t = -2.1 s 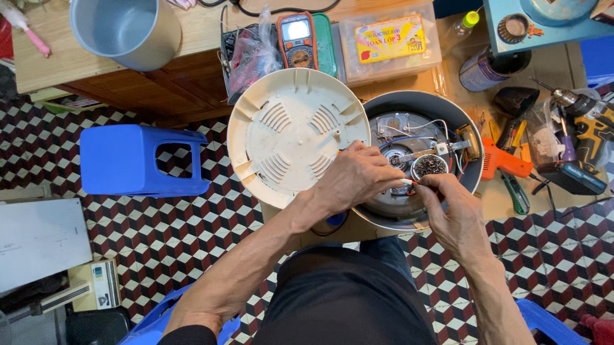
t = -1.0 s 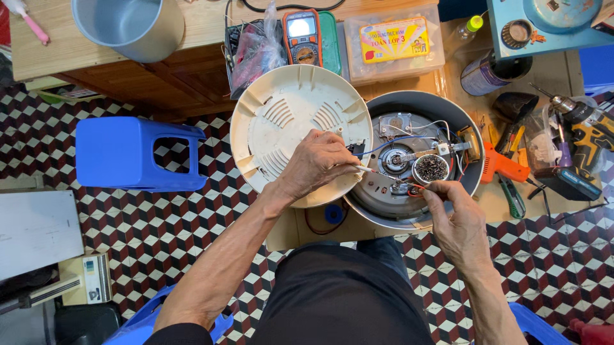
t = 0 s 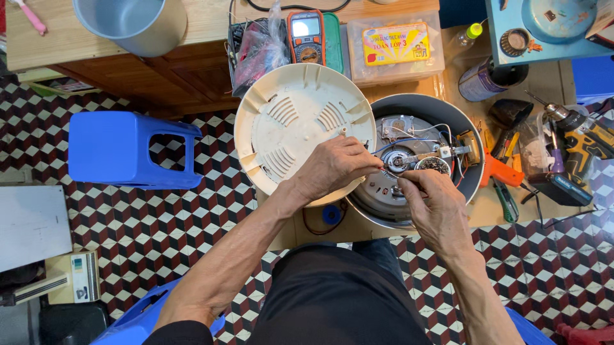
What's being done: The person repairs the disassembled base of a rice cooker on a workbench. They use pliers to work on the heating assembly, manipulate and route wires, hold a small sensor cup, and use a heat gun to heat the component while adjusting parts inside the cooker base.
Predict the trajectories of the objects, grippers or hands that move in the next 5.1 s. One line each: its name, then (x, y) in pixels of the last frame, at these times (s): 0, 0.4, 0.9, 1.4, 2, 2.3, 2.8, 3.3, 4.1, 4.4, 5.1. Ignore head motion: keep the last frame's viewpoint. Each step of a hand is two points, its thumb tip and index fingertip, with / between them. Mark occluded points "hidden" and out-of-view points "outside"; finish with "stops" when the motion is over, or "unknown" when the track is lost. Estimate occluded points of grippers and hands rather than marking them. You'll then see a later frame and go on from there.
small round cup with black granular contents: (433, 167) (433, 167) (433, 167) (433, 167) (433, 167) (435, 135) (435, 132) (396, 132) (372, 143) (372, 146) (359, 164)
thin wire with white insulating sleeve: (386, 171) (386, 171) (382, 175) (383, 183) (405, 156) (404, 144) (391, 141) (385, 135) (390, 134) (394, 138) (355, 148)
left hand: (375, 174)/(379, 164) (375, 177)/(379, 165) (370, 178)/(373, 164) (381, 170)/(391, 173) (422, 153)/(429, 146) (436, 148)/(428, 140) (413, 143)/(409, 138) (403, 141)/(398, 133) (389, 145)/(386, 134) (393, 145)/(388, 138) (365, 151)/(366, 161)
right hand: (402, 185)/(404, 176) (403, 186)/(404, 178) (400, 192)/(401, 182) (534, 191)/(531, 179) (537, 142)/(533, 114) (493, 142)/(476, 106) (479, 140)/(461, 102) (442, 142)/(416, 107) (438, 146)/(425, 135) (435, 162)/(430, 153) (390, 193)/(390, 179)

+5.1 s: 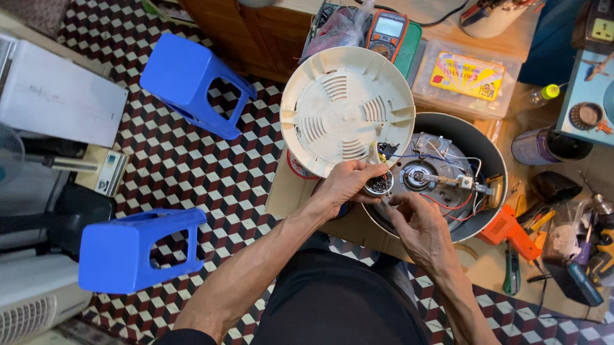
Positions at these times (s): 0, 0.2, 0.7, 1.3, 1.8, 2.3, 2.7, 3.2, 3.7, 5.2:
small round cup with black granular contents: (378, 182) (371, 185) (372, 188) (372, 186) (369, 187) (369, 188) (363, 192) (357, 192) (357, 193) (348, 202)
orange soldering gun: (506, 229) (506, 229) (506, 229) (506, 229) (506, 229) (506, 229) (506, 229) (506, 229) (506, 229) (573, 211)
thin wire with white insulating sleeve: (377, 161) (368, 175) (369, 175) (365, 178) (363, 180) (362, 179) (364, 178) (412, 156) stops
left hand: (383, 165)/(381, 176) (366, 168)/(366, 177) (356, 185)/(360, 174) (357, 169)/(361, 172) (355, 172)/(360, 173) (353, 171)/(360, 172) (344, 180)/(355, 177) (336, 179)/(347, 179) (347, 183)/(357, 180) (342, 205)/(340, 200)
right hand: (388, 211)/(395, 199) (376, 210)/(382, 197) (372, 205)/(378, 200) (370, 203)/(374, 200) (369, 204)/(374, 198) (367, 203)/(372, 197) (371, 205)/(377, 196) (392, 213)/(407, 203) (558, 265)/(561, 261) (562, 223)/(575, 211)

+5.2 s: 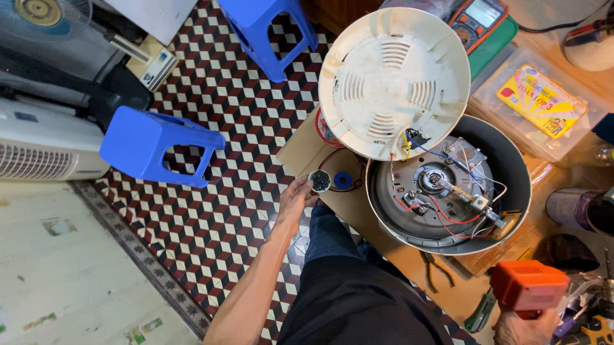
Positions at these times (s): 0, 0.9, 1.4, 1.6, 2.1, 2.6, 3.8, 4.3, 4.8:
small round cup with black granular contents: (319, 181) (355, 106) stops
orange soldering gun: (529, 286) (466, 324) (390, 310) (377, 312) (399, 225) (388, 196) (378, 187) (381, 192) (383, 190)
small blue spool of solder wire: (342, 180) (342, 180) (342, 180) (342, 180) (333, 184) (293, 166) hidden hidden hidden
left hand: (309, 181)/(312, 176) (323, 106)/(327, 97) (316, 172)/(321, 161) (312, 195)/(324, 186) (318, 189)/(327, 187) (281, 149)/(294, 152) (328, 108)/(338, 110) (336, 117)/(344, 116) (335, 117)/(341, 117)
right hand: (510, 291)/(532, 287) (418, 305)/(438, 286) (351, 265)/(361, 260) (342, 249)/(350, 252) (336, 194)/(337, 210) (333, 167)/(339, 179) (330, 162)/(363, 156) (334, 167)/(362, 160) (337, 166)/(370, 154)

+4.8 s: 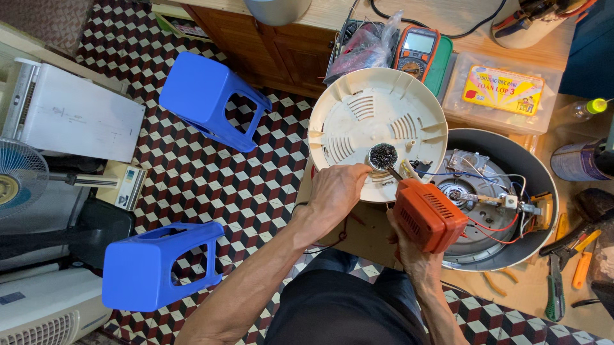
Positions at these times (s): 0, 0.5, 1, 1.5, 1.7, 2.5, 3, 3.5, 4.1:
small blue spool of solder wire: hidden hidden hidden hidden hidden (340, 240) (350, 233) (358, 227) (358, 227)
left hand: (365, 173)/(369, 169) (364, 174)/(367, 169) (367, 171)/(369, 167) (370, 170)/(368, 168) (372, 170)/(369, 168) (337, 233)/(341, 229) (371, 222)/(377, 215) (323, 194)/(325, 189) (327, 169)/(319, 153)
right hand: (389, 216)/(417, 193) (390, 221)/(414, 202) (389, 219)/(417, 196) (391, 222)/(419, 199) (391, 221)/(414, 202) (397, 228)/(422, 217) (399, 221)/(421, 213) (398, 220)/(406, 219) (396, 223)/(397, 229)

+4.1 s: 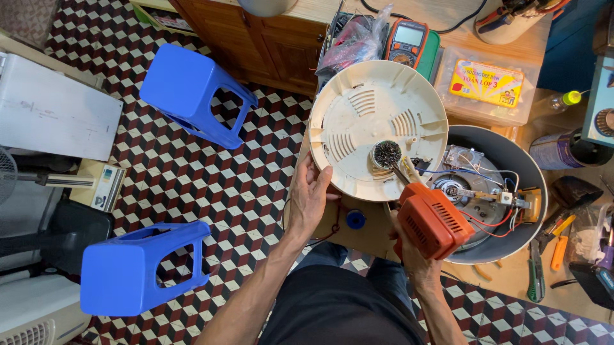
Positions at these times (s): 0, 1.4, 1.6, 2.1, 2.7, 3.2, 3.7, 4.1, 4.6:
small round cup with black granular contents: (387, 154) (371, 191) (391, 225) (408, 219) (418, 220) stops
orange soldering gun: (433, 221) (506, 291) (502, 283) (492, 272) stops
left hand: (327, 169)/(317, 152) (376, 211)/(366, 174) (408, 245)/(390, 201) (420, 234)/(405, 204) (410, 223)/(416, 205) (427, 228)/(414, 199) stops
right hand: (396, 221)/(396, 227) (455, 264)/(460, 251) (447, 258)/(454, 239) (441, 251)/(449, 233) (441, 253)/(449, 236) (437, 252)/(444, 237) (439, 254)/(445, 239) stops

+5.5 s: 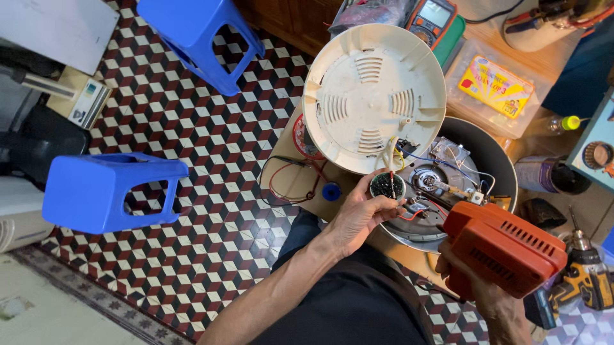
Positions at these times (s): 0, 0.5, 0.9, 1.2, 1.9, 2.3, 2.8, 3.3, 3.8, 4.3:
small round cup with black granular contents: (387, 187) (393, 172) (388, 172) (388, 173) (387, 174) stops
orange soldering gun: (502, 248) (506, 212) (495, 202) (492, 202) (488, 199) (487, 199) (487, 199) (486, 199) (487, 200) (481, 204)
left hand: (393, 202)/(390, 172) (399, 186)/(393, 157) (395, 186)/(386, 158) (393, 187)/(386, 159) (393, 187)/(384, 161) (394, 183)/(385, 161) (390, 152)/(392, 160) (392, 156)/(395, 159) (388, 155)/(393, 158) (387, 156)/(392, 160)
right hand: (444, 246)/(447, 246) (456, 224)/(454, 224) (449, 217)/(448, 220) (447, 219)/(450, 229) (445, 215)/(447, 219) (445, 214)/(447, 217) (448, 219)/(453, 216) (449, 220)/(452, 215) (445, 217)/(445, 221) (441, 222)/(444, 228)

